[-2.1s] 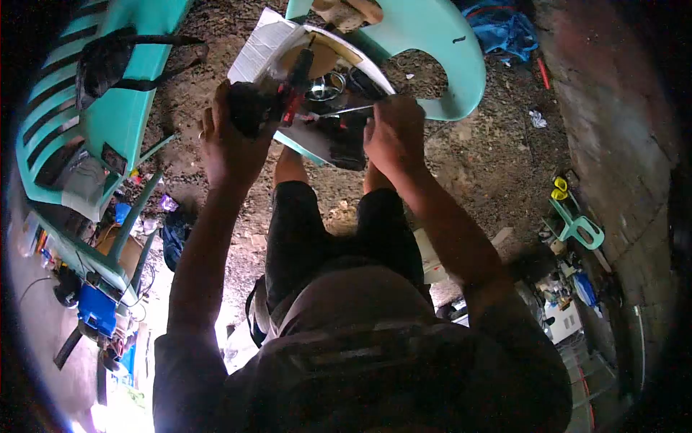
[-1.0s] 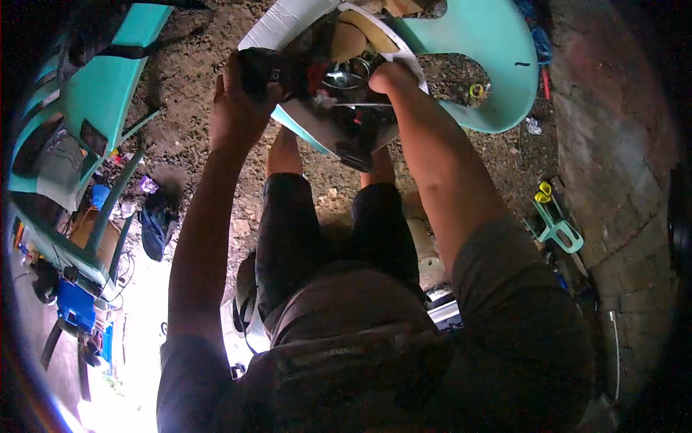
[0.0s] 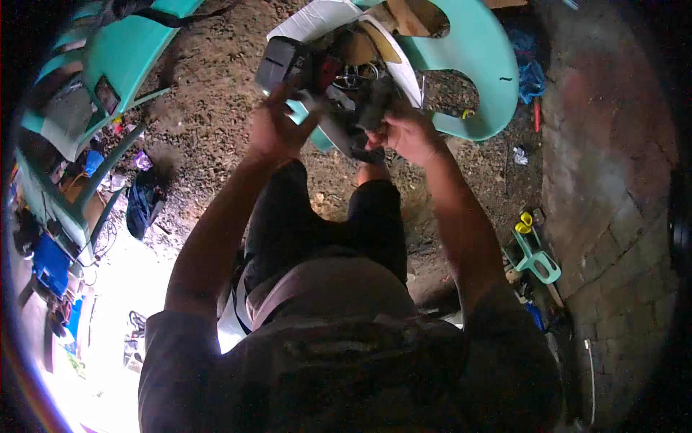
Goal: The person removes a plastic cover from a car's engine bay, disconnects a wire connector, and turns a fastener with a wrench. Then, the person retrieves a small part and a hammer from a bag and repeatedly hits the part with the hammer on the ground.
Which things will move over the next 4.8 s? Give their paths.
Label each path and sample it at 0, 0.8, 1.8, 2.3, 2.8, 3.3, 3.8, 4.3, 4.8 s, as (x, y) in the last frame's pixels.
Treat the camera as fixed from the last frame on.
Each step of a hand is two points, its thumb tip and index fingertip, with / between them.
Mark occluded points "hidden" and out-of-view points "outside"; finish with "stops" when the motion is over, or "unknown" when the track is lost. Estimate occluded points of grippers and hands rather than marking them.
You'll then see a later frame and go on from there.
small dark gray part: (374, 105) (366, 347) (299, 371) (223, 356) (202, 307) (212, 274) (203, 288) (207, 251) (232, 240)
black and blue tool bag: (144, 204) (144, 204) (144, 204) (144, 204) (144, 204) (144, 204) (139, 190) (142, 199) (142, 199)
left hand: (319, 116)/(300, 80) (375, 353)/(363, 336) (304, 374)/(294, 368) (223, 358)/(221, 353) (202, 308)/(206, 308) (213, 279)/(216, 278) (201, 290)/(208, 290) (207, 252)/(211, 252) (233, 240)/(236, 242)
right hand: (390, 113)/(371, 110) (391, 353)/(375, 340) (300, 352)/(285, 348) (191, 334)/(186, 330) (170, 267)/(170, 263) (137, 214)/(127, 207) (118, 197)/(118, 190) (132, 220)/(132, 212) (134, 210)/(134, 213)

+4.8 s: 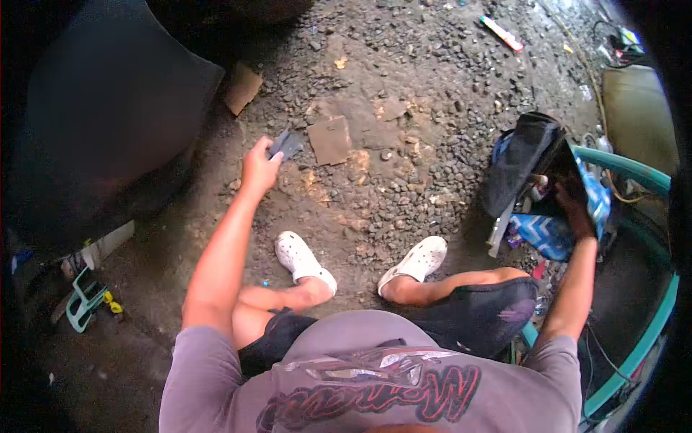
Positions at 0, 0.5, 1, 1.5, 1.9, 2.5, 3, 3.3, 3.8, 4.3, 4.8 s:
small dark gray part: (285, 145) (283, 170) (305, 177) (296, 124) (321, 132) (343, 133) stops
yellow-handled hammer: hidden hidden (575, 197) (433, 177) (358, 174) (360, 187) stops
small wooden-handled hammer: hidden hidden hidden hidden hidden hidden hidden hidden (568, 188) (533, 163) (533, 163)
left hand: (283, 154)/(273, 148) (275, 181)/(268, 176) (291, 183)/(288, 175) (295, 137)/(285, 132) (310, 142)/(307, 136) (342, 144)/(333, 128) (337, 139)/(330, 122) (338, 140)/(332, 122) (338, 140)/(335, 121) (338, 139)/(333, 119) (339, 140)/(330, 116)
right hand: (565, 194)/(568, 171) (575, 168)/(571, 169) (584, 236)/(578, 217) (475, 243)/(468, 202) (367, 211)/(376, 204) (481, 176)/(482, 176) (542, 180)/(539, 185) (519, 176)/(518, 176) (569, 206)/(566, 211) (536, 204)/(539, 202) (523, 191)/(523, 192)

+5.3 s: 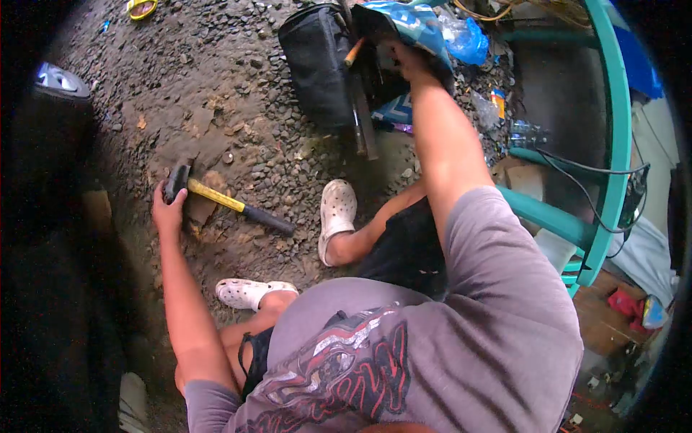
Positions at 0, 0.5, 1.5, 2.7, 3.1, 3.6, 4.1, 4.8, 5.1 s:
small dark gray part: (176, 182) (176, 186) (179, 181) (154, 188) (159, 124) (157, 133) stops
yellow-handled hammer: (231, 204) (231, 204) (231, 204) (246, 164) (242, 145) (186, 117) (226, 125) (211, 135) (202, 105)
left hand: (183, 189)/(163, 180) (186, 199)/(165, 188) (200, 223)/(179, 215) (162, 193)/(148, 188) (160, 127)/(153, 126) (156, 165)/(136, 163) (151, 181)/(134, 178) (156, 161)/(140, 160) (165, 149)/(149, 148)
right hand: (387, 49)/(383, 39) (388, 62)/(391, 57) (368, 50)/(366, 49) (233, 179)/(242, 171) (229, 159)/(240, 161) (171, 135)/(181, 138) (201, 126)/(216, 127) (190, 134)/(203, 136) (186, 109)/(198, 122)

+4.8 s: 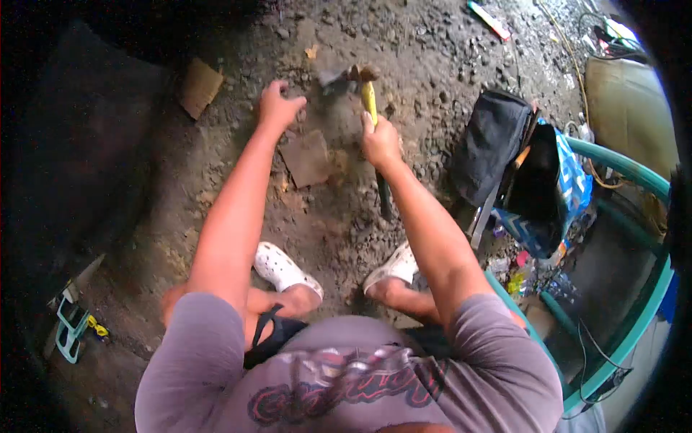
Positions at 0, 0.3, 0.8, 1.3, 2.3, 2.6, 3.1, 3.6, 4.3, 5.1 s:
small dark gray part: (334, 81) (335, 81) (335, 80) (322, 98) (306, 145) (293, 140) (266, 138) (259, 139) (258, 141) (300, 132)
yellow-handled hammer: (373, 126) (405, 103) (384, 127) (412, 177) (398, 187) (392, 187) (376, 181) (375, 181) (358, 158) (370, 162)
left hand: (305, 100)/(286, 83) (321, 97)/(303, 82) (322, 95)/(303, 84) (300, 92)/(308, 92) (294, 140)/(297, 127) (284, 135)/(287, 120) (257, 134)/(260, 120) (244, 133)/(245, 127) (244, 141)/(244, 126) (275, 112)/(287, 102)
right hand: (364, 111)/(368, 121) (401, 98)/(396, 116) (380, 108)/(378, 126) (414, 154)/(406, 172) (390, 169)/(390, 187) (382, 173)/(381, 189) (363, 171)/(369, 185) (362, 170)/(367, 185) (355, 169)/(362, 159) (529, 161)/(529, 163)

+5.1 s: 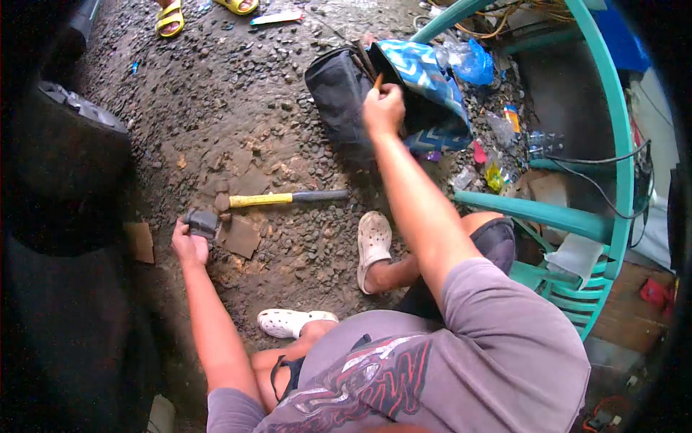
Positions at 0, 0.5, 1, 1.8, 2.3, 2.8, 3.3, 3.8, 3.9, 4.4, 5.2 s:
small dark gray part: (201, 223) (214, 204) (216, 204) (218, 206) (227, 213) (226, 214) (224, 222) (227, 220) (226, 220) (225, 224) (233, 221)
small wooden-handled hammer: (378, 83) (387, 106) (252, 213) (262, 193) (260, 203) (259, 216) (257, 216) (273, 219) (262, 219) (269, 216) (275, 223)
left hand: (185, 221)/(188, 209) (196, 183)/(201, 189) (198, 183)/(201, 187) (199, 192)/(203, 199) (209, 212)/(212, 219) (208, 209)/(209, 216) (207, 212)/(206, 219) (211, 214)/(211, 222) (211, 213)/(211, 221) (210, 215)/(210, 224) (219, 213)/(218, 221)
right hand: (367, 90)/(373, 90) (376, 139)/(381, 146) (252, 227)/(250, 217) (258, 217)/(262, 212) (257, 225)/(263, 221) (260, 231)/(268, 227) (256, 237)/(262, 230) (263, 240)/(265, 234) (265, 235)/(268, 231) (266, 236)/(271, 232) (275, 238)/(280, 236)

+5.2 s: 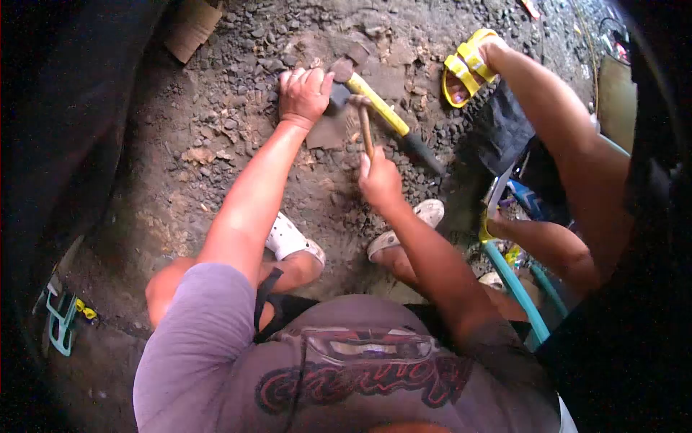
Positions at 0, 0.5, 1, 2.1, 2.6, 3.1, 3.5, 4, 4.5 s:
small dark gray part: (337, 96) (330, 91) (362, 60) (506, 109) (530, 152) (352, 100) (335, 83) (331, 71) (330, 72)
small wooden-handled hammer: (367, 135) (416, 120) (452, 79) (555, 128) (561, 143) (525, 112) (492, 121) (434, 149) (352, 42)
left hand: (332, 74)/(319, 81) (321, 65)/(314, 69) (335, 29)/(350, 46) (501, 105)/(502, 66) (543, 175)/(532, 79) (364, 117)/(362, 78) (337, 90)/(329, 63) (327, 77)/(322, 64) (334, 89)/(317, 65)
right hand: (367, 156)/(372, 157) (396, 144)/(394, 148) (438, 94)/(429, 95) (530, 139)/(524, 129) (536, 184)/(519, 140) (497, 145)/(495, 128) (471, 153)/(474, 140) (427, 176)/(431, 160) (376, 107)/(380, 70)

